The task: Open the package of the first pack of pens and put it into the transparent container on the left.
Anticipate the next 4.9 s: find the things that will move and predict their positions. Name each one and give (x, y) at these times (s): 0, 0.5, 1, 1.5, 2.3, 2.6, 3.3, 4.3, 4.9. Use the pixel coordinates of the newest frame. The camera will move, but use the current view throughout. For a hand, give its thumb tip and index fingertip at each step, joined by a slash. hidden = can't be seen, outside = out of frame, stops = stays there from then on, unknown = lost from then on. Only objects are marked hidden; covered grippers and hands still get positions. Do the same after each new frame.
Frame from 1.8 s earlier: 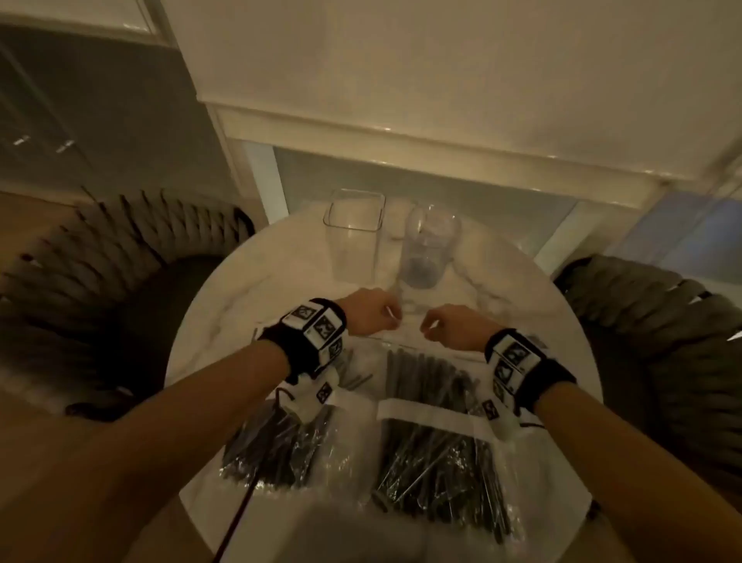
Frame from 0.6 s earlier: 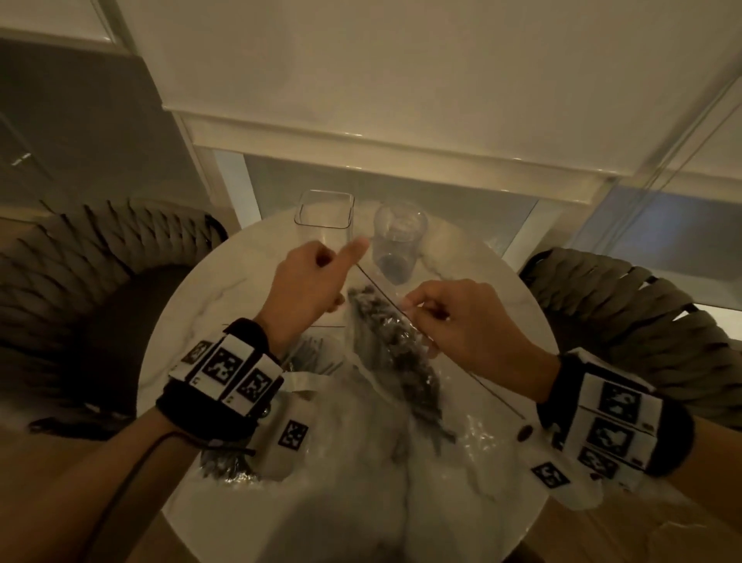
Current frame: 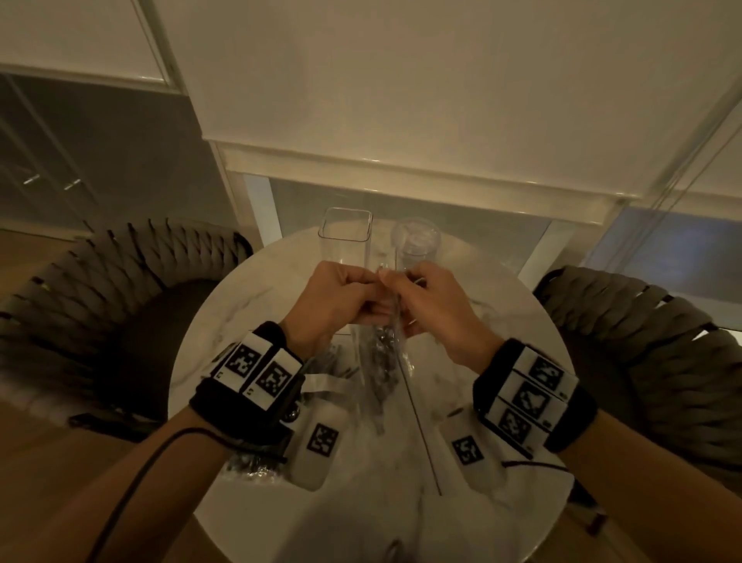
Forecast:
clear plastic zip bag: (388, 366) (387, 367) (375, 372) (379, 369) (390, 384) (385, 386) (398, 389) (381, 344) (385, 355)
bunch of black wrapped pens: (380, 358) (387, 356) (378, 348) (371, 355) (389, 354) (390, 348) (406, 344) (381, 328) (388, 320)
left hand: (386, 289)/(398, 289) (376, 280)/(364, 271) (348, 291)/(363, 294) (338, 349)/(328, 287) (363, 395)/(334, 309) (378, 383)/(338, 309) (381, 385)/(372, 331) (332, 303)/(336, 313) (375, 320)/(368, 313)
right hand: (383, 267)/(392, 284) (395, 281)/(413, 290) (413, 315)/(414, 292) (447, 325)/(444, 328) (460, 348)/(440, 341) (429, 346)/(426, 337) (431, 347)/(424, 359) (438, 322)/(434, 332) (432, 334)/(428, 340)

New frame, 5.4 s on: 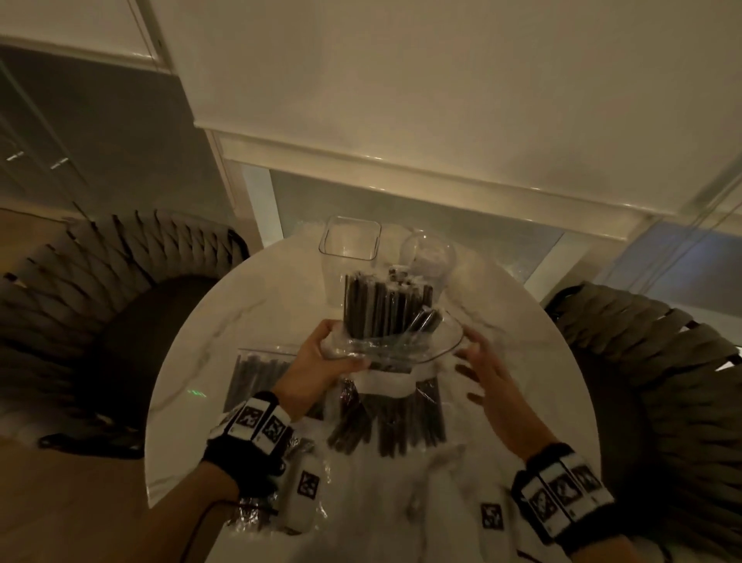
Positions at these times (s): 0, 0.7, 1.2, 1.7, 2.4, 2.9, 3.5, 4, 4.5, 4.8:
clear plastic zip bag: (394, 395) (398, 252) (361, 133) (362, 145) (363, 149) (355, 156) (357, 132) (359, 158) (374, 125) (375, 134)
bunch of black wrapped pens: (390, 360) (382, 240) (351, 137) (356, 148) (353, 181) (348, 201) (345, 180) (348, 209) (357, 190) (358, 199)
left hand: (368, 364)/(357, 335) (366, 231)/(367, 177) (346, 162)/(355, 156) (350, 214)/(335, 161) (351, 191)/(346, 167) (355, 167)/(347, 160) (344, 134)/(331, 120) (353, 177)/(349, 175) (350, 209)/(342, 164) (355, 217)/(346, 173)
right hand: (468, 336)/(458, 324) (411, 164)/(405, 177) (352, 205)/(356, 169) (349, 192)/(363, 172) (355, 184)/(365, 171) (351, 193)/(355, 178) (350, 181)/(351, 167) (355, 207)/(362, 194) (361, 170)/(371, 164) (360, 178)/(369, 171)

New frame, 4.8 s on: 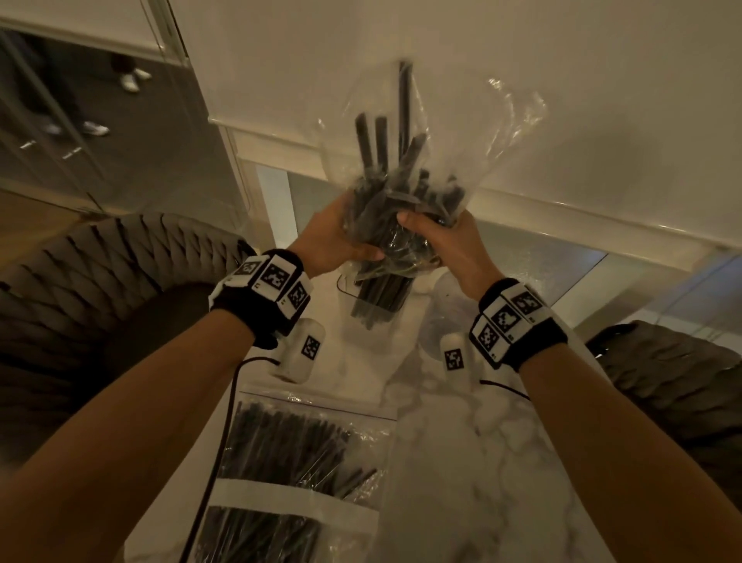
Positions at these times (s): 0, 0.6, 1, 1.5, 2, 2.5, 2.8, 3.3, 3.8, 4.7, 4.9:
clear plastic zip bag: (417, 157) (392, 180) (390, 198) (386, 221) (384, 237) (411, 169) (406, 196) (422, 139) (417, 172) (427, 154) (444, 120)
bunch of black wrapped pens: (392, 238) (380, 261) (381, 268) (377, 274) (377, 278) (377, 292) stops
left hand: (386, 259)/(377, 201) (374, 222)/(370, 202) (370, 201)/(372, 187) (384, 199)/(384, 202) (376, 215)/(380, 221) (353, 143)/(348, 139) (345, 171)/(339, 171) (327, 129)/(318, 132) (375, 180)/(361, 152) (369, 171)/(358, 151) (356, 151)/(348, 159)
right hand: (396, 214)/(406, 201) (392, 217)/(397, 215) (394, 234)/(398, 232) (385, 230)/(389, 212) (403, 217)/(400, 216) (453, 172)/(446, 189) (440, 205)/(441, 229) (469, 151)/(483, 178) (457, 187)/(456, 200) (472, 173)/(466, 178) (510, 141)/(504, 146)

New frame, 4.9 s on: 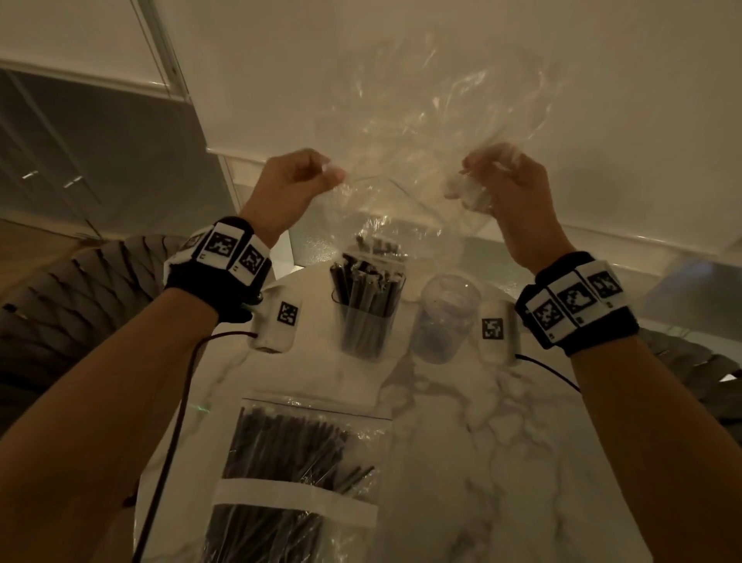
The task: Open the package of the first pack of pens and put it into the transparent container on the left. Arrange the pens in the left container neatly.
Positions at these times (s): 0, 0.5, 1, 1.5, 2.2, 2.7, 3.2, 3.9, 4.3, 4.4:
clear plastic zip bag: (417, 145) (473, 396) (435, 511) stops
bunch of black wrapped pens: (368, 300) (368, 300) (368, 300) (369, 293) (367, 278) stops
left hand: (344, 172)/(338, 179) (405, 377)/(402, 388) (356, 461)/(352, 457) (384, 304)/(336, 264) (356, 271)/(354, 253) (343, 286)/(329, 266) (344, 268)/(347, 262) (348, 261)/(347, 253) (346, 269)/(345, 266) (340, 263)/(339, 261)
right hand: (472, 161)/(467, 165) (530, 431)/(525, 436) (558, 487)/(559, 475) (396, 317)/(414, 289) (390, 260)/(389, 246) (372, 292)/(385, 270) (357, 273)/(364, 264) (397, 267)/(399, 258) (370, 276)/(375, 278) (395, 260)/(398, 266)

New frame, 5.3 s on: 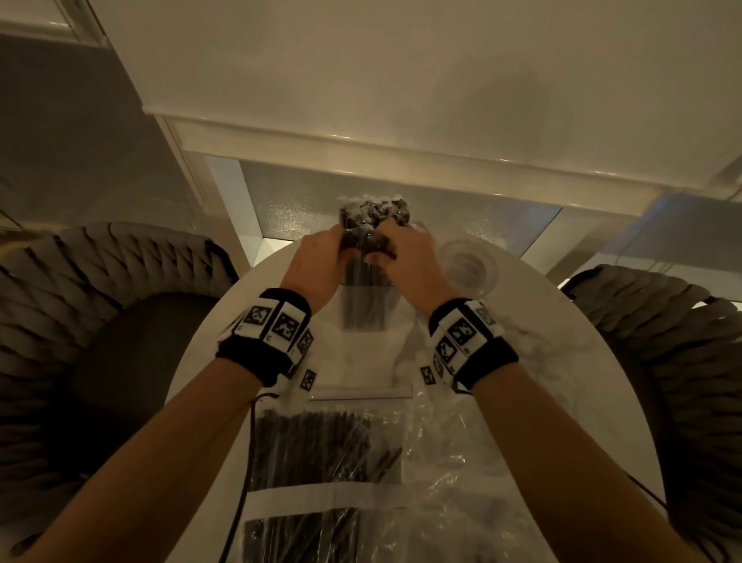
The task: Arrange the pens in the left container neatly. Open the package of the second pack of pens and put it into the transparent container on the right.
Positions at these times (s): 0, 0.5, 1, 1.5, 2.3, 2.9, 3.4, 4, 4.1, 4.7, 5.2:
clear zip pack of black pens: (322, 491) (322, 491) (322, 491) (322, 491) (322, 491) (322, 491) (322, 491) (322, 491) (322, 491) (308, 497) (299, 469)
left hand: (354, 249)/(347, 246) (375, 240)/(371, 194) (365, 244)/(362, 206) (358, 251)/(357, 210) (354, 252)/(360, 213) (382, 259)/(345, 165) (383, 252)/(369, 213) (388, 226)/(364, 162) (386, 202)/(360, 142) (269, 416)/(234, 392) (274, 378)/(286, 371)
right hand: (367, 253)/(374, 244) (378, 239)/(385, 194) (387, 270)/(424, 223) (372, 265)/(375, 260) (379, 228)/(382, 233) (376, 251)/(394, 187) (381, 244)/(380, 196) (425, 223)/(393, 161) (431, 204)/(399, 153) (345, 449)/(343, 398) (343, 406)/(347, 372)

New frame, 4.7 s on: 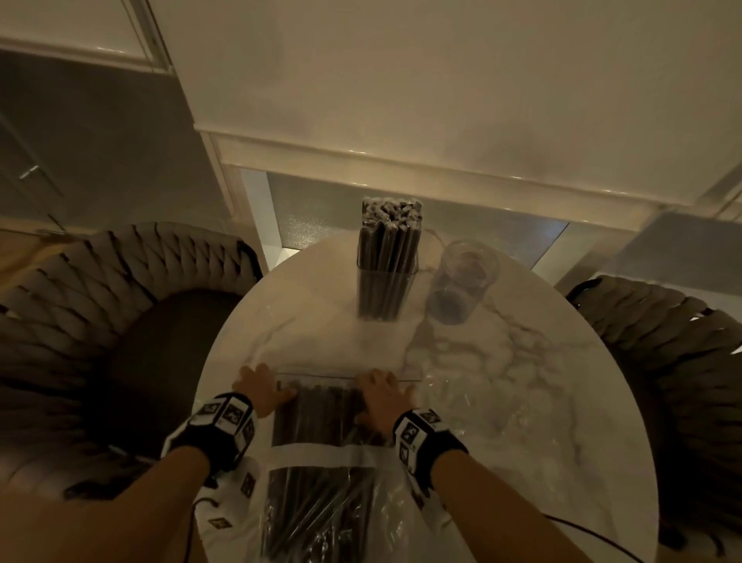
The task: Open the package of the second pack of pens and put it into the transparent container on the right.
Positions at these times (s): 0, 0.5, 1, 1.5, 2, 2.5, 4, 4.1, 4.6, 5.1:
clear zip pack of black pens: (325, 462) (325, 418) (358, 357) (355, 444) (345, 464) (352, 464) (354, 377) (359, 376) (363, 366) (353, 360)
left hand: (293, 387)/(262, 368) (307, 337)/(317, 332) (292, 313)/(296, 315) (340, 340)/(353, 335) (353, 326)/(342, 330) (323, 319)/(318, 319) (305, 344)/(310, 320) (312, 374)/(312, 328) (353, 403)/(329, 313) (360, 375)/(303, 302)
right hand: (360, 418)/(359, 375) (363, 366)/(366, 341) (291, 409)/(281, 346) (345, 321)/(340, 322) (352, 341)/(343, 348) (355, 333)/(370, 326) (411, 402)/(383, 325) (414, 389)/(389, 318) (417, 362)/(391, 322) (404, 396)/(390, 325)

